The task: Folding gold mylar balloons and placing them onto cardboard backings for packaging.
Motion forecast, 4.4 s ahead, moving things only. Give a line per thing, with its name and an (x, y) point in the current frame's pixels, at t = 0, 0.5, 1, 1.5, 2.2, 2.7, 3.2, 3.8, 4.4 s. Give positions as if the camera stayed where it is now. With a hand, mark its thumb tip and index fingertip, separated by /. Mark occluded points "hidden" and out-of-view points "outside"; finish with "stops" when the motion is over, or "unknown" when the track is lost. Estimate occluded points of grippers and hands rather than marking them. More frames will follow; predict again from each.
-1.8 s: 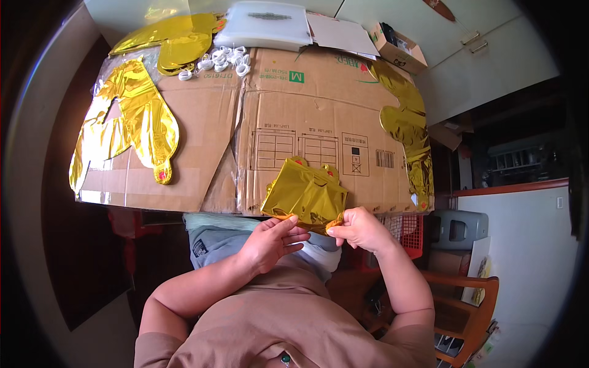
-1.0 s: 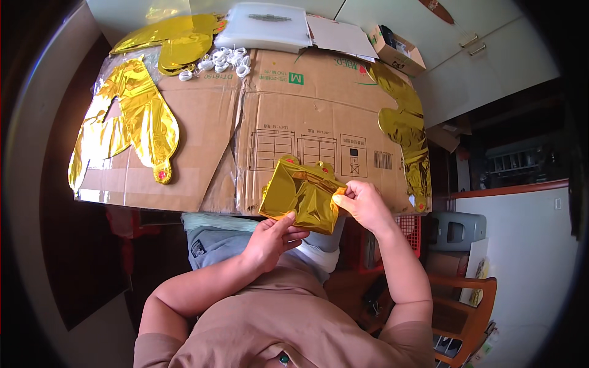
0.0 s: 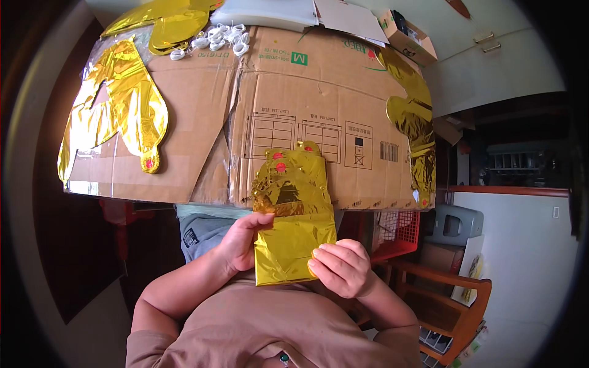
folded gold mylar balloon: (294, 216) (294, 207) (291, 203) (291, 209) (294, 177) (285, 173) (284, 172) (285, 173) (276, 168)
left hand: (269, 212)/(292, 214) (238, 238)/(239, 215) (254, 225)/(263, 213) (253, 225)/(262, 212) (247, 205)/(247, 173) (245, 206)/(239, 159) (253, 192)/(250, 157) (283, 197)/(272, 155) (281, 194)/(271, 153)
right hand: (317, 267)/(314, 261) (323, 251)/(324, 244) (331, 229)/(332, 214) (326, 211)/(323, 206) (321, 203)/(324, 200) (318, 196)/(321, 197) (320, 193)/(325, 196) (318, 194)/(323, 198) (271, 182)/(287, 140)

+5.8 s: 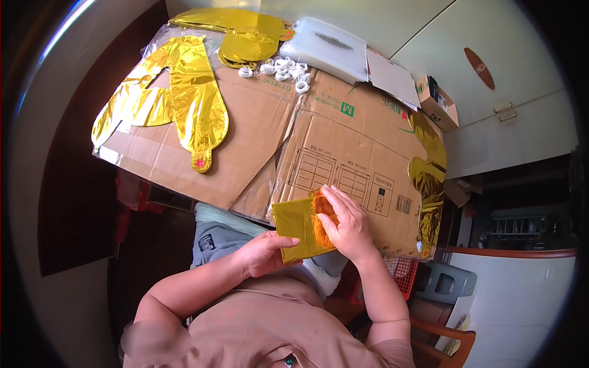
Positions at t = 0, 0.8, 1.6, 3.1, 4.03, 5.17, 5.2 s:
folded gold mylar balloon: (302, 228) (311, 226) (318, 228) (328, 194) (329, 190) (319, 186) (319, 184)
right hand: (322, 216)/(325, 189) (325, 214)/(324, 189) (331, 210)/(327, 202) (342, 177)/(340, 177) (336, 182)/(355, 154) (329, 189)/(354, 163) (329, 188)/(355, 163)

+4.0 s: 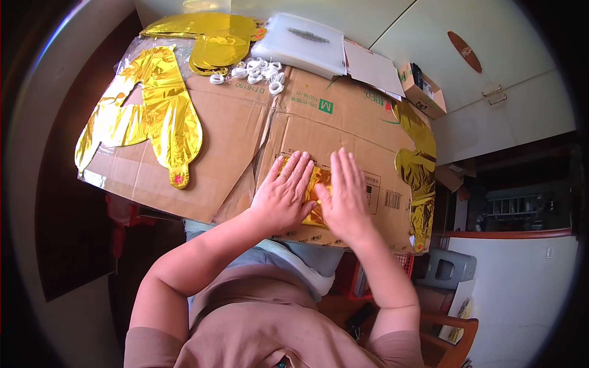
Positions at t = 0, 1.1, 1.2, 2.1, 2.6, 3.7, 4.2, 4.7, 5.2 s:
cardboard backing card: (373, 68) (373, 68) (373, 68) (373, 68) (373, 68) (373, 68) (376, 71) (346, 56) (335, 87)
clear plastic bag: (304, 43) (304, 43) (304, 43) (304, 43) (304, 43) (303, 46) (303, 46) (298, 28) (304, 42)
left hand: (314, 201)/(309, 161) (300, 200)/(296, 158) (299, 200)/(294, 157) (292, 206)/(295, 168) (290, 206)/(291, 166) (287, 45)/(291, 42) (281, 46)/(293, 44) (284, 48)/(286, 46) (294, 58)/(297, 56)
right hand: (318, 184)/(337, 153) (313, 190)/(337, 162) (314, 190)/(338, 161) (311, 194)/(339, 166) (363, 141)/(377, 124) (366, 86)/(369, 80) (370, 86)/(371, 84) (384, 82)/(377, 65) (359, 108)/(355, 91)

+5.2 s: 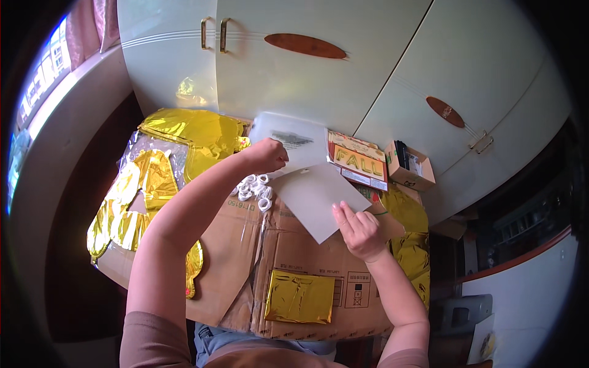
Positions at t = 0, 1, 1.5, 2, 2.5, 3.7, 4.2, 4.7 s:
cardboard backing card: (319, 199) (309, 187) (309, 189) (338, 247) (340, 257) (373, 270) (366, 264) (362, 267)
clear plastic bag: (290, 145) (291, 147) (292, 146) (338, 204) (333, 200) (368, 224) (361, 221) (360, 224)
left hand: (282, 164)/(285, 161) (280, 165)/(285, 164) (291, 162)/(297, 162) (321, 219)/(329, 216) (334, 223)/(333, 220) (370, 248)/(383, 242) (356, 247)/(368, 239) (308, 257)/(319, 243)
right hand: (344, 218)/(337, 204) (310, 206)/(306, 192) (310, 207)/(305, 195) (339, 270)/(333, 258) (347, 278)/(341, 264) (367, 287)/(370, 282) (362, 285)/(361, 278) (369, 297)/(362, 277)

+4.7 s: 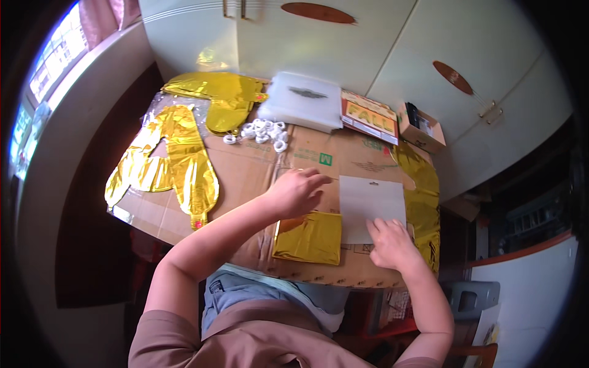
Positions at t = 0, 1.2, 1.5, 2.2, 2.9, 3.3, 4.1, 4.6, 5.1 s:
folded gold mylar balloon: (308, 238) (308, 238) (308, 238) (294, 268) (301, 275) (301, 281) (378, 218) (371, 218) (372, 219)
white ribbon coil: (280, 145) (369, 205) (368, 205) (368, 205) (368, 205) (368, 205) hidden hidden hidden
left hand: (319, 194)/(329, 180) (278, 218)/(282, 209) (261, 247)/(262, 241) (277, 281)/(291, 278) (283, 283)/(292, 282) (282, 289)/(292, 287) (367, 226)/(372, 223) (361, 223)/(357, 215) (360, 226)/(365, 205)
right hand: (378, 244)/(371, 222) (374, 216)/(371, 207) (354, 222)/(353, 211) (308, 258)/(301, 242) (305, 252)/(302, 248) (304, 261)/(303, 257) (385, 201)/(379, 197) (377, 202)/(374, 198) (375, 203)/(372, 198)

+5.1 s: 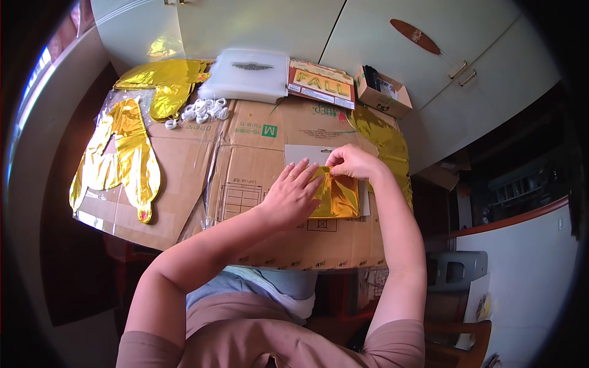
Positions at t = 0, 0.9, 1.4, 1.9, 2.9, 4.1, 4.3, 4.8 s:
folded gold mylar balloon: (332, 193) (311, 212) (261, 243) (262, 243) (261, 240) (256, 233) stops
cardboard backing card: (308, 156) (294, 179) (211, 227) (195, 225) (192, 222) (201, 241) (204, 237) (225, 230)
left hand: (315, 201)/(320, 178) (270, 216)/(275, 200) (227, 280)/(228, 280) (255, 270)/(265, 273) (242, 270)/(250, 269) (204, 233)/(206, 224) (220, 205)/(227, 197) (232, 201)/(228, 198)
right hand: (333, 174)/(330, 170) (329, 181)/(329, 168) (277, 207)/(275, 195) (265, 224)/(268, 214) (268, 225)/(269, 198) (252, 260)/(243, 239) (252, 259)/(241, 240) (248, 262)/(244, 239)

